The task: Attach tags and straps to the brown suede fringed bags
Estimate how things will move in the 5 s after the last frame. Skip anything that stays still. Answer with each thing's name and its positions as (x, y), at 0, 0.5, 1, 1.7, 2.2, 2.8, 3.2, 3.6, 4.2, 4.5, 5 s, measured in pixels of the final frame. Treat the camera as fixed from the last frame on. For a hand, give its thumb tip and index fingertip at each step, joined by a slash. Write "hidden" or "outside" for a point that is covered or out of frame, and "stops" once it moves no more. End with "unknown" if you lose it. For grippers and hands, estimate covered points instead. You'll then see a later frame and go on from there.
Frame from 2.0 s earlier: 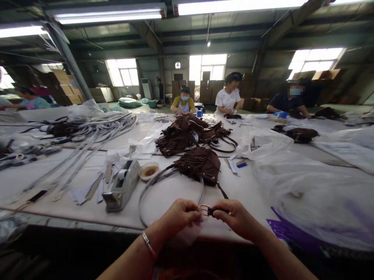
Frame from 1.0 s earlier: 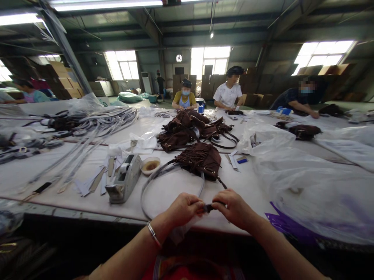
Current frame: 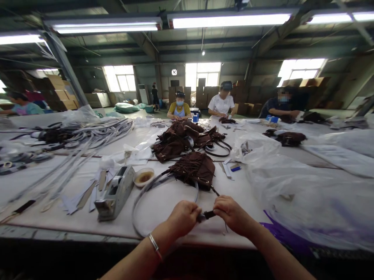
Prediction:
plastic-wrapped shoulder strap: (134, 215) (132, 217) (135, 215) (136, 216) (136, 217) (144, 235) (143, 235) (128, 228) (135, 236) stops
left hand: (202, 209)/(199, 222) (205, 206)/(202, 219) (203, 230)/(209, 222) (211, 220)/(211, 201) (211, 212)/(209, 200) (215, 229)/(203, 203) (200, 231)/(200, 227) (189, 223)/(189, 214) (188, 232)/(188, 219) (197, 215)/(194, 218) (197, 215)/(200, 211)
right hand: (213, 209)/(217, 217) (212, 206)/(217, 214) (213, 209)/(217, 217) (221, 203)/(218, 197) (215, 215)/(210, 206) (216, 189)/(213, 187) (216, 192)/(211, 186) (203, 215)/(205, 222) (206, 220)/(205, 227) (208, 226)/(208, 234) (213, 220)/(207, 222)

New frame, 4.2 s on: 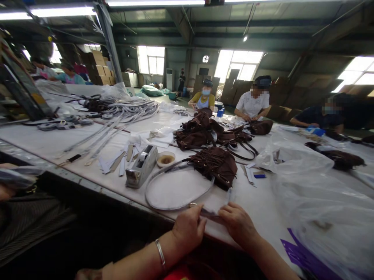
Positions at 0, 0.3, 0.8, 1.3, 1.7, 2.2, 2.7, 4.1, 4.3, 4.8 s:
brown suede fringed bag: (216, 166) (216, 166) (216, 166) (216, 166) (216, 166) (216, 166) (216, 166) (222, 173) (221, 174) (221, 177)
plastic-wrapped shoulder strap: (155, 208) (155, 207) (157, 208) (156, 208) (155, 209) (156, 210) (155, 208) (147, 199) (147, 202) (151, 213)
left hand: (204, 221)/(205, 209) (215, 209)/(210, 211) (214, 209)/(217, 206) (211, 212)/(212, 211) (209, 213)/(205, 218) (210, 208)/(212, 207) (219, 206)/(213, 213) (210, 214)/(209, 217) (211, 220)/(212, 217) (217, 220)/(214, 219)
right hand: (224, 216)/(221, 222) (224, 222)/(223, 230) (231, 219)/(224, 219) (221, 211)/(221, 216) (217, 210)/(220, 218) (217, 213)/(219, 220) (221, 217)/(219, 221) unknown

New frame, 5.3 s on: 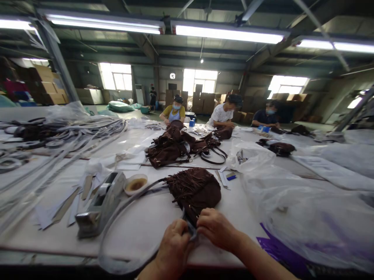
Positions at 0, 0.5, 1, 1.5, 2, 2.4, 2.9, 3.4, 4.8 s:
brown suede fringed bag: (196, 191) (194, 183) (194, 184) (194, 185) (195, 184) (196, 182) (197, 183) (195, 185) (194, 186)
plastic-wrapped shoulder strap: (108, 263) (132, 199) (130, 203) (127, 206) (122, 221) (116, 240) (116, 239) (112, 251) (109, 257)
cardboard strip: hidden (220, 177) (221, 184) (221, 196) (211, 229) (208, 235) (207, 235) (201, 232) (192, 219)
left hand: (190, 242)/(191, 242) (188, 216)/(187, 219) unknown
right hand: (200, 226)/(200, 227) (226, 177)/(223, 175) unknown

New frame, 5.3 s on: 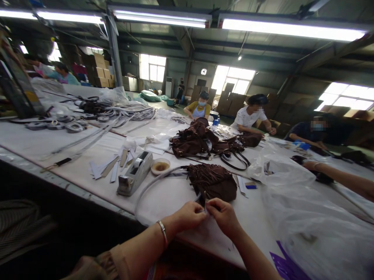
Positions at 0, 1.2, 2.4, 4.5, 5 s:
brown suede fringed bag: (214, 182) (213, 182) (214, 185) (204, 182) (205, 183)
plastic-wrapped shoulder strap: (137, 213) (138, 215) (137, 213) (154, 176) (146, 194)
cardboard strip: (203, 204) hidden (208, 212) (201, 214) hidden
right hand: (208, 206)/(207, 209) (207, 208)/(205, 209) (211, 223)/(204, 216) (116, 177)/(116, 175) (114, 194)/(114, 195)

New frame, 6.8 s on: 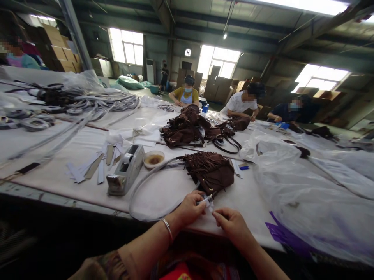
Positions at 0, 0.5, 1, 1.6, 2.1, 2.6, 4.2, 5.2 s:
brown suede fringed bag: (211, 171) (209, 171) (210, 171) (209, 172) (208, 172) (210, 172) (214, 173) (213, 161)
plastic-wrapped shoulder strap: (137, 217) (139, 218) (139, 219) (141, 218) (140, 217) (138, 216) (137, 216) (152, 221)
cardboard strip: (206, 201) (206, 202) (206, 202) (207, 203) (207, 203) (206, 202) (208, 202) (232, 185)
left hand: (206, 204)/(206, 211) (207, 205)/(208, 210) (207, 206)/(208, 210) (207, 211)/(209, 209) (205, 209)/(208, 207) (205, 205)/(208, 208) (210, 200)/(206, 203) (194, 215)/(197, 213)
right hand: (213, 212)/(215, 222) (207, 203)/(210, 213) (209, 203)/(211, 214) (208, 204)/(212, 215) (208, 208)/(210, 215) (206, 208)/(210, 213) (212, 205)/(208, 210) (235, 182)/(236, 186)

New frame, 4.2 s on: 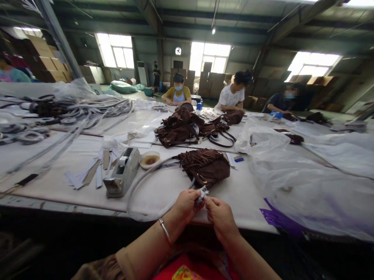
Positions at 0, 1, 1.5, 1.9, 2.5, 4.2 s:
brown suede fringed bag: (206, 166) (206, 155) stops
plastic-wrapped shoulder strap: (136, 215) (153, 219) (166, 204) (198, 170) stops
cardboard strip: (202, 194) (226, 177) hidden hidden hidden hidden
left hand: (204, 192)/(200, 195) (191, 209)/(193, 206) (207, 220)/(202, 215) (191, 166)/(196, 161) (192, 153)/(194, 150) (201, 159)/(206, 168)
right hand: (205, 196)/(202, 202) (229, 174)/(230, 177) (201, 157)/(202, 149) (212, 161)/(208, 160) (207, 157)/(201, 144) (208, 164)/(202, 164)

